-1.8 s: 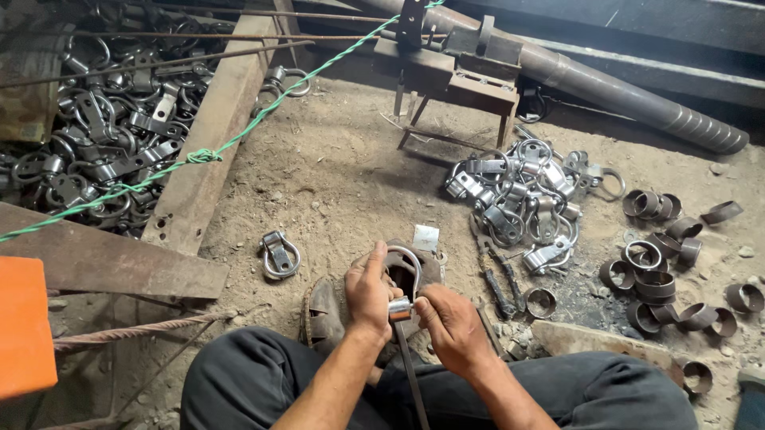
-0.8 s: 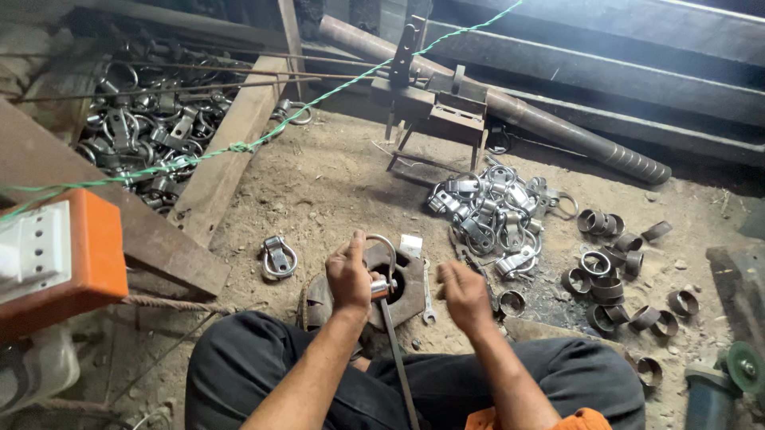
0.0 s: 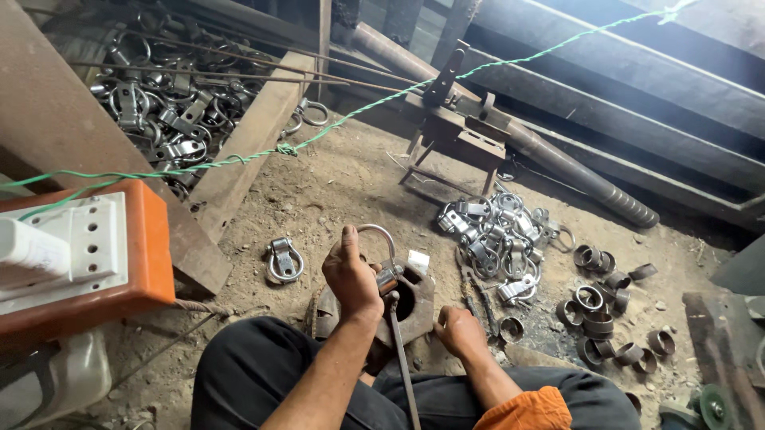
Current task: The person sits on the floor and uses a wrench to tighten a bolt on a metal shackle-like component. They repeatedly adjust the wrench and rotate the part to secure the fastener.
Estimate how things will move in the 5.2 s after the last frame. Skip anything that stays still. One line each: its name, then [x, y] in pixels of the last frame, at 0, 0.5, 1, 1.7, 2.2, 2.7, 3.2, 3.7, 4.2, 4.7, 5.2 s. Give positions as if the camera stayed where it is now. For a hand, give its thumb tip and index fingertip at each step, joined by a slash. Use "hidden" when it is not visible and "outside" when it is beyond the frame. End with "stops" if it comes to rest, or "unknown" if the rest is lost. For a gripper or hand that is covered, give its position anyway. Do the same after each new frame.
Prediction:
shiny steel shackle with bolt and strap: [378, 260] [384, 262] [390, 266] [401, 303] [408, 313] [403, 295] [415, 297] [409, 299] [423, 324] [421, 311] [416, 301]
small silver open-ended wrench: [439, 327] [438, 328] [446, 300] [454, 339] [450, 350] [425, 342] [424, 346] [447, 342] [447, 352] [440, 345] [427, 345]
left hand: [345, 227]/[360, 256] [356, 228]/[371, 256] [365, 229]/[372, 258] [387, 261]/[382, 289] [407, 272]/[411, 291] [385, 250]/[383, 280] [402, 263]/[400, 292] [401, 255]/[396, 277] [432, 283]/[428, 301] [418, 266]/[422, 287] [401, 253]/[410, 286]
right hand: [435, 325]/[442, 323] [439, 328]/[442, 323] [449, 306]/[445, 310] [458, 351]/[453, 334] [448, 361]/[443, 343] [424, 350]/[418, 348] [432, 350]/[416, 356] [442, 350]/[445, 338] [441, 361]/[437, 346] [437, 352]/[434, 342] [428, 352]/[423, 374]

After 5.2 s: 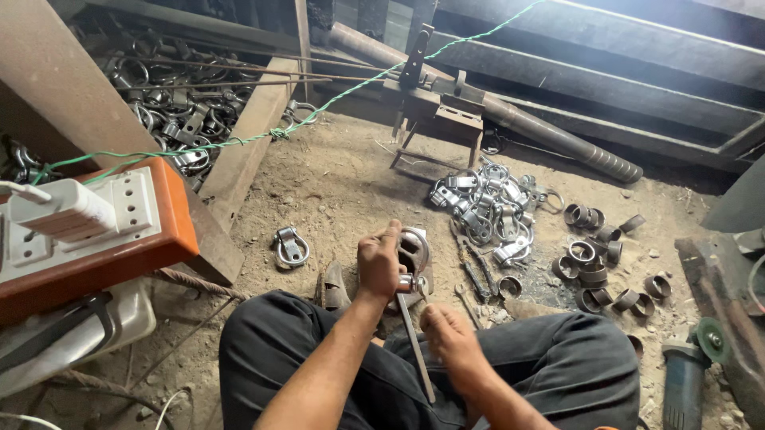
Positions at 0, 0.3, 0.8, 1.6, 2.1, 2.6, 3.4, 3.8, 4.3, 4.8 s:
shiny steel shackle with bolt and strap: [411, 262] [422, 264] [410, 259] [407, 255] [404, 255] [406, 262] [412, 245] [406, 242] [411, 249] [417, 246]
small silver open-ended wrench: [428, 303] [425, 322] [443, 295] [427, 300] [451, 289] [466, 304] [462, 296] [469, 267] [456, 285] [446, 285]
dark rusty open-ended wrench: [467, 306] [467, 306] [467, 306] [467, 306] [467, 306] [467, 306] [472, 274] [465, 271] [453, 272] [446, 272]
left hand: [392, 221]/[404, 250] [412, 235]/[410, 262] [391, 218]/[389, 245] [382, 216]/[386, 242] [379, 220]/[391, 247] [384, 223]/[394, 250] [387, 226]/[403, 238] [389, 227]/[402, 236] [397, 231]/[408, 238] [398, 233]/[406, 240]
right hand: [429, 309]/[428, 330] [430, 313]/[420, 330] [444, 300]/[448, 309] [428, 301]/[424, 330] [440, 295]/[443, 312] [470, 309]/[476, 302] [459, 299]/[471, 293] [461, 263]/[455, 265] [444, 282]/[446, 278] [436, 284]/[435, 289]

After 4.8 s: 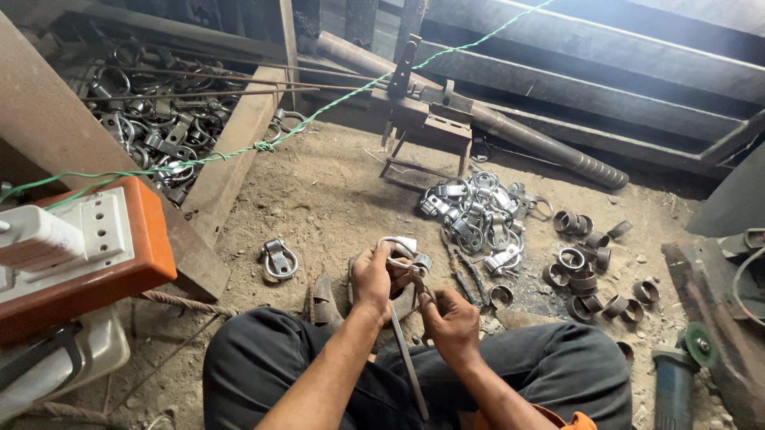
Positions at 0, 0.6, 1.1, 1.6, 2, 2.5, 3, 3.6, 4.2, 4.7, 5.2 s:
shiny steel shackle with bolt and strap: [404, 257] [412, 266] [417, 271] [434, 289] [434, 321] [431, 319] [442, 321] [399, 294] [421, 302] [406, 306] [401, 290]
small silver open-ended wrench: [434, 296] [453, 291] [456, 291] [461, 296] [455, 290] [465, 289] [469, 286] [459, 298] [462, 287] [448, 285] [434, 306]
dark rusty open-ended wrench: [426, 297] [458, 301] [499, 322] [530, 359] [534, 347] [551, 345] [530, 333] [507, 347] [553, 357] [550, 374] [520, 385]
left hand: [384, 243]/[393, 250] [409, 255]/[406, 247] [418, 278]/[399, 256] [438, 290]/[427, 280] [442, 306]/[442, 296] [444, 325]/[439, 306] [453, 348]/[454, 311] [393, 285]/[386, 261] [428, 317]/[428, 289] [409, 320]/[426, 289] [403, 312]/[403, 262]
right hand: [424, 296]/[423, 301] [438, 293]/[436, 296] [439, 294]/[435, 301] [445, 294]/[439, 296] [438, 293]/[432, 295] [454, 284]/[447, 281] [465, 285]/[449, 293] [450, 291]/[443, 296] [447, 291]/[440, 294] [442, 290]/[435, 297] [420, 303]/[417, 309]

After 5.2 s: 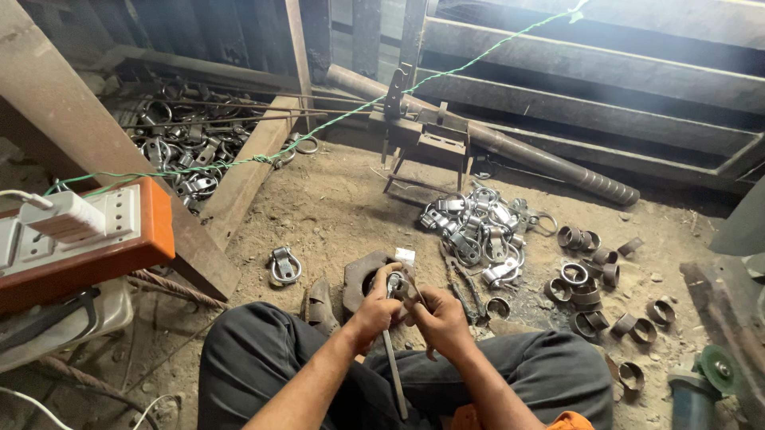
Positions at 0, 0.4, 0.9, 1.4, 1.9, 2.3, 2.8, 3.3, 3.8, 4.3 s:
dark rusty open-ended wrench: [417, 314] [409, 330] [405, 334] [405, 333] [416, 322] [415, 322] [414, 325] [399, 331] [404, 310] [416, 313]
left hand: [394, 310]/[399, 266] [401, 307]/[400, 264] [406, 316]/[398, 258] [409, 314]/[395, 257] [391, 296]/[391, 259] [396, 289]/[395, 261] [402, 311]/[400, 265] [413, 311]/[405, 265] [407, 297]/[396, 268] [403, 290]/[395, 265]
right hand: [408, 301]/[406, 307] [406, 301]/[401, 309] [406, 299]/[402, 311] [408, 298]/[405, 309] [413, 294]/[407, 302] [413, 295]/[410, 295] stops

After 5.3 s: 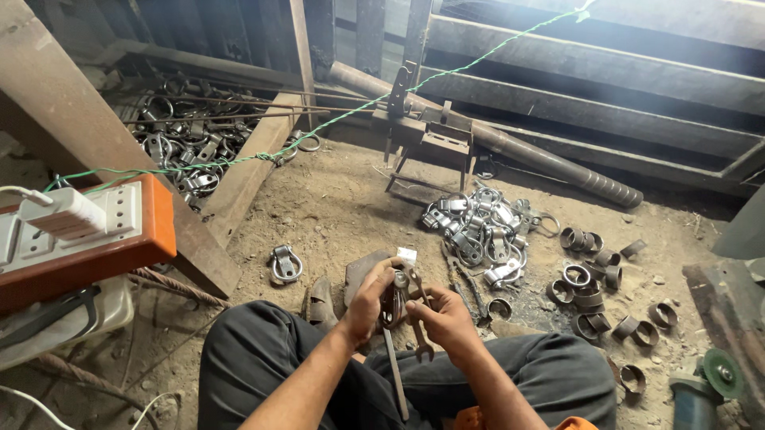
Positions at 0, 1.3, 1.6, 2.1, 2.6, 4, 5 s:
shiny steel shackle with bolt and strap: [396, 297] [384, 294] [388, 299] [386, 327] [393, 322] [402, 326] [400, 339]
small silver open-ended wrench: [426, 299] [429, 299] [454, 288] [449, 302] [447, 300] [445, 284] [428, 306]
dark rusty open-ended wrench: [417, 319] [407, 297] [428, 294] [431, 317] [429, 318] [468, 287] [457, 288]
left hand: [389, 268]/[405, 258] [382, 263]/[392, 261] [388, 268]/[405, 269] [416, 294]/[415, 312] [422, 308]/[420, 315] [418, 295]/[428, 292] [430, 326]/[432, 313]
right hand: [409, 304]/[406, 301] [417, 313]/[418, 306] [440, 304]/[441, 298] [444, 323]/[447, 318] [437, 322]/[441, 317] [463, 280]/[451, 273] [453, 274]/[444, 276]

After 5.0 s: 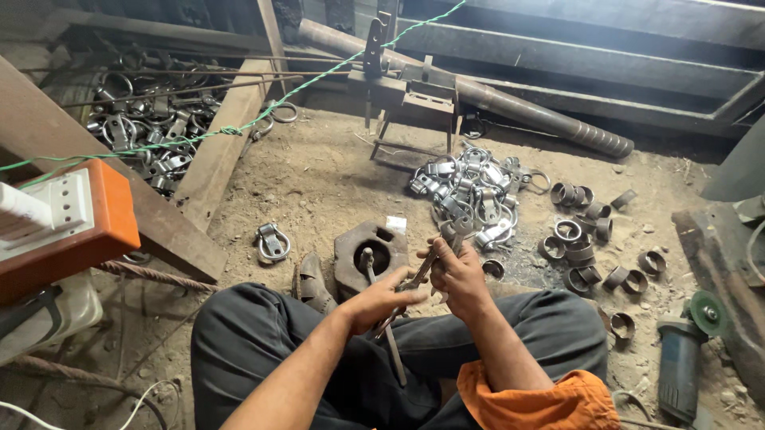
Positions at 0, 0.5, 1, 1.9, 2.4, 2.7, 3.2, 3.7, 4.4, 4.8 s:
shiny steel shackle with bolt and strap: [392, 311] [386, 288] [372, 277] [415, 252] [422, 263] [430, 259] [429, 261] [429, 259] [400, 270] [394, 273]
small silver open-ended wrench: [418, 276] [392, 253] [371, 232] [347, 226] [368, 235] [369, 240] [396, 254] [399, 257] [380, 276] [376, 277]
dark rusty open-ended wrench: [447, 256] [447, 263] [406, 275] [446, 257] [461, 260] [465, 259] [464, 260] [460, 262] [427, 276] [419, 275]
left hand: [422, 296]/[424, 283] [388, 248]/[406, 258] [360, 234]/[382, 242] [369, 240]/[357, 221] [378, 262]/[378, 223] [378, 260]/[383, 249] [397, 264]/[402, 265] [399, 251]/[401, 275] [376, 252]/[396, 237] [396, 271]/[398, 257]
right hand: [442, 241]/[433, 244] [436, 245]/[425, 245] [388, 282]/[392, 276] [428, 254]/[426, 265] [439, 263]/[436, 267] [449, 261]/[446, 268] [452, 263]/[446, 271] [451, 263]/[445, 270] [403, 282]/[398, 285] [398, 286]/[398, 288]

